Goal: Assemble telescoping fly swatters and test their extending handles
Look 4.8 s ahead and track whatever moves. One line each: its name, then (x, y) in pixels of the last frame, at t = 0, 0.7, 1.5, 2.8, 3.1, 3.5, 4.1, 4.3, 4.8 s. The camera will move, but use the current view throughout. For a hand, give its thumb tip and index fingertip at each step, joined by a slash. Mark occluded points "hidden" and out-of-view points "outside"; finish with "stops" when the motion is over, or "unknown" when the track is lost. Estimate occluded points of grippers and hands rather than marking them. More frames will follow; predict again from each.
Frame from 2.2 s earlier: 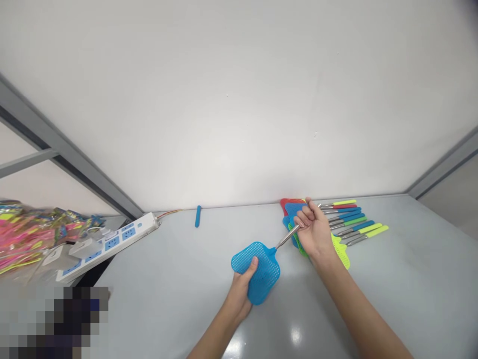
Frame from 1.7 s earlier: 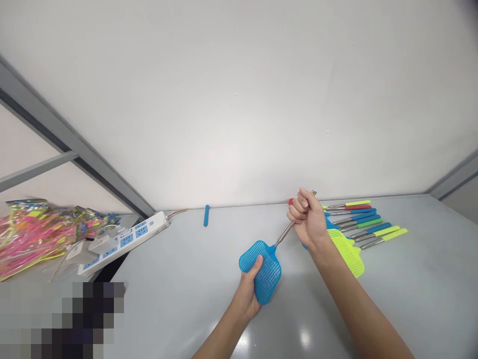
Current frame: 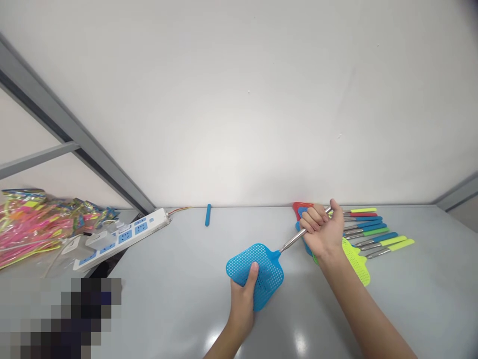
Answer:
blue fly swatter with telescoping metal rod: (259, 273) (261, 270) (255, 242) (242, 225) (242, 228) (234, 230) (244, 219) (244, 221) (263, 205)
left hand: (255, 266)/(252, 254) (257, 266)/(255, 255) (319, 298)/(332, 296) (315, 271)/(319, 263) (326, 288)/(337, 304) (313, 274)/(313, 258) (326, 283)/(329, 271) (329, 293)/(347, 315) (244, 228)/(240, 218)
right hand: (333, 200)/(329, 221) (334, 198)/(327, 220) (353, 203)/(345, 217) (343, 206)/(332, 213) (346, 206)/(332, 216) (335, 208)/(324, 216) (341, 208)/(331, 216) (338, 209)/(331, 216) (360, 210)/(352, 214)

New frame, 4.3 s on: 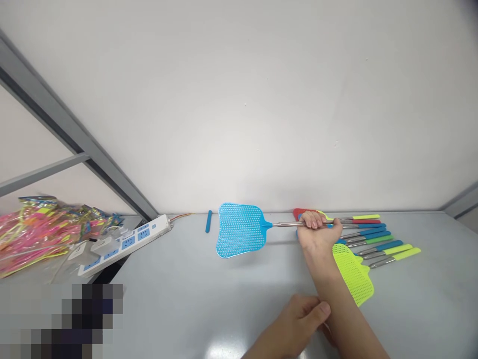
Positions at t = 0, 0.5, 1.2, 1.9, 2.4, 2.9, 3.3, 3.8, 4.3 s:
blue fly swatter with telescoping metal rod: (243, 228) (262, 212) (287, 265) (386, 309) (353, 309) (370, 261) (362, 228) (329, 230) (367, 221)
blue handle grip: (208, 221) (208, 221) (225, 217) (227, 203) (222, 204) (222, 206) (235, 208) (243, 212) (237, 210)
left hand: (327, 304)/(346, 328) (243, 235)/(240, 225) (225, 230)/(225, 224) (205, 202)/(216, 199) (198, 203)/(209, 202) (199, 202)/(209, 202) (213, 202)/(222, 202) (221, 203)/(230, 205) (218, 206)/(227, 206)
right hand: (336, 216)/(328, 224) (358, 217)/(350, 222) (356, 191)/(346, 195) (295, 197)/(291, 192) (295, 205)/(289, 183) (298, 198)/(280, 199) (298, 194)/(270, 198) (282, 205)/(263, 201) (282, 206)/(265, 199)

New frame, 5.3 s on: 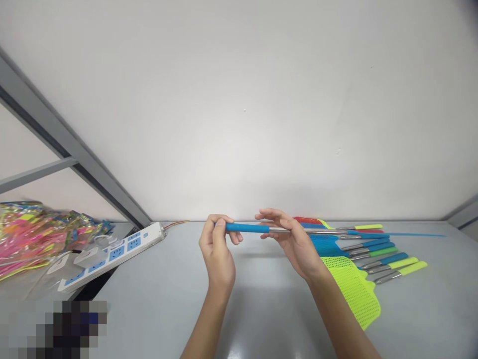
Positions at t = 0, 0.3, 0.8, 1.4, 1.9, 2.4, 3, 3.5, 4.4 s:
blue fly swatter with telescoping metal rod: (385, 234) (371, 233) (324, 150) (348, 193) (338, 190) (325, 192) (314, 177) (298, 183) (301, 187)
blue handle grip: (246, 228) (263, 231) (280, 242) (293, 255) (302, 268) (286, 292) (287, 289) (280, 299) (272, 259)
left hand: (225, 221)/(236, 225) (250, 224)/(257, 229) (281, 248)/(287, 258) (291, 256)/(292, 279) (302, 259)/(302, 287) (300, 257)/(306, 280) (295, 245)/(302, 267) (286, 241)/(299, 254) (284, 242)/(288, 253)
right hand: (283, 219)/(264, 212) (283, 214)/(259, 212) (287, 211)/(271, 209) (329, 199)/(332, 222) (324, 201)/(327, 226) (316, 201)/(322, 225) (316, 201)/(292, 207) (295, 212)/(284, 222) (288, 213)/(279, 227)

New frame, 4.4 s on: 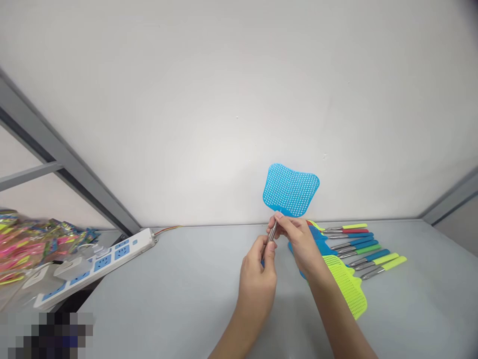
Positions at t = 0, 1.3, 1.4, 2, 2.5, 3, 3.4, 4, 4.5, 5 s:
blue fly swatter with telescoping metal rod: (290, 190) (256, 197) (252, 197) (197, 213) (211, 224) (219, 227) (215, 250) (216, 256) (212, 255) (210, 255)
blue handle grip: (264, 260) (293, 301) (293, 304) (296, 237) (312, 230) (321, 233) (319, 232) (329, 240) (324, 238) (325, 236)
left hand: (275, 244)/(279, 254) (280, 243)/(282, 251) (276, 239)/(278, 249) (250, 227)/(250, 223) (243, 226)/(256, 216) (242, 230)/(250, 216) (255, 234)/(262, 251) (257, 236)/(266, 264) (256, 236)/(264, 259) (256, 234)/(265, 259)
right hand: (278, 215)/(270, 229) (271, 221)/(256, 232) (274, 219)/(261, 232) (262, 246)/(259, 241) (274, 224)/(287, 245) (286, 224)/(298, 248) (276, 220)/(276, 249) (260, 240)/(267, 266) (259, 242)/(273, 262) (261, 239)/(277, 260)

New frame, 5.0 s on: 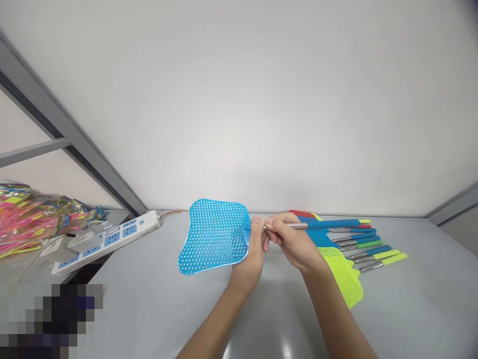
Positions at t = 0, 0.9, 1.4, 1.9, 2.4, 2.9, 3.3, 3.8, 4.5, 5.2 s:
blue fly swatter with telescoping metal rod: (216, 235) (210, 236) (204, 235) (200, 233) (197, 231) (196, 230) (197, 231) (197, 231) (173, 226) (166, 230)
blue handle grip: (332, 223) (340, 222) (346, 221) (353, 219) (360, 219) (365, 218) (372, 226) (375, 224) (354, 231) (344, 217)
left hand: (261, 218)/(269, 243) (259, 219)/(257, 248) (254, 217)/(254, 247) (248, 214)/(247, 245) (245, 213)/(240, 239) (244, 213)/(239, 239) (239, 213)/(246, 240) (244, 216)/(255, 244) (265, 218)/(262, 247) (249, 213)/(251, 243)
right hand: (267, 223)/(281, 244) (273, 219)/(285, 243) (277, 218)/(290, 243) (281, 216)/(295, 241) (288, 214)/(300, 239) (292, 214)/(305, 239) (291, 220)/(294, 248) (292, 219)/(297, 248) (268, 222)/(278, 252) (275, 216)/(290, 233)

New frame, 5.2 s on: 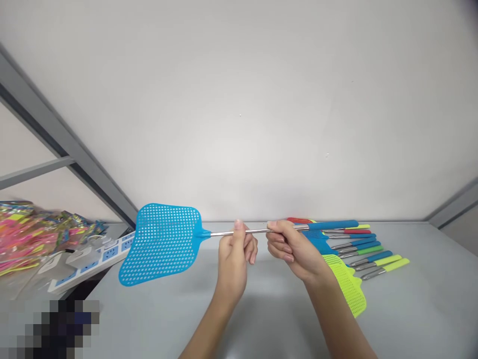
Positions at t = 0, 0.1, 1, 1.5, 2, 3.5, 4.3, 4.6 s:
blue fly swatter with telescoping metal rod: (164, 242) (162, 241) (158, 236) (159, 233) (157, 233) (150, 240) (132, 269) (127, 281)
blue handle grip: (333, 224) (335, 224) (347, 222) (349, 224) (354, 222) (356, 222) (337, 228) (335, 226)
left hand: (243, 223)/(245, 253) (241, 221)/(243, 251) (233, 218)/(235, 248) (227, 217)/(230, 247) (224, 218)/(226, 249) (240, 222)/(238, 252) (261, 230)/(265, 265) (262, 230)/(271, 272)
right hand: (269, 225)/(284, 242) (272, 223)/(288, 240) (283, 220)/(299, 237) (284, 220)/(301, 237) (288, 220)/(306, 237) (287, 220)/(304, 241) (268, 234)/(280, 260) (266, 234)/(280, 262)

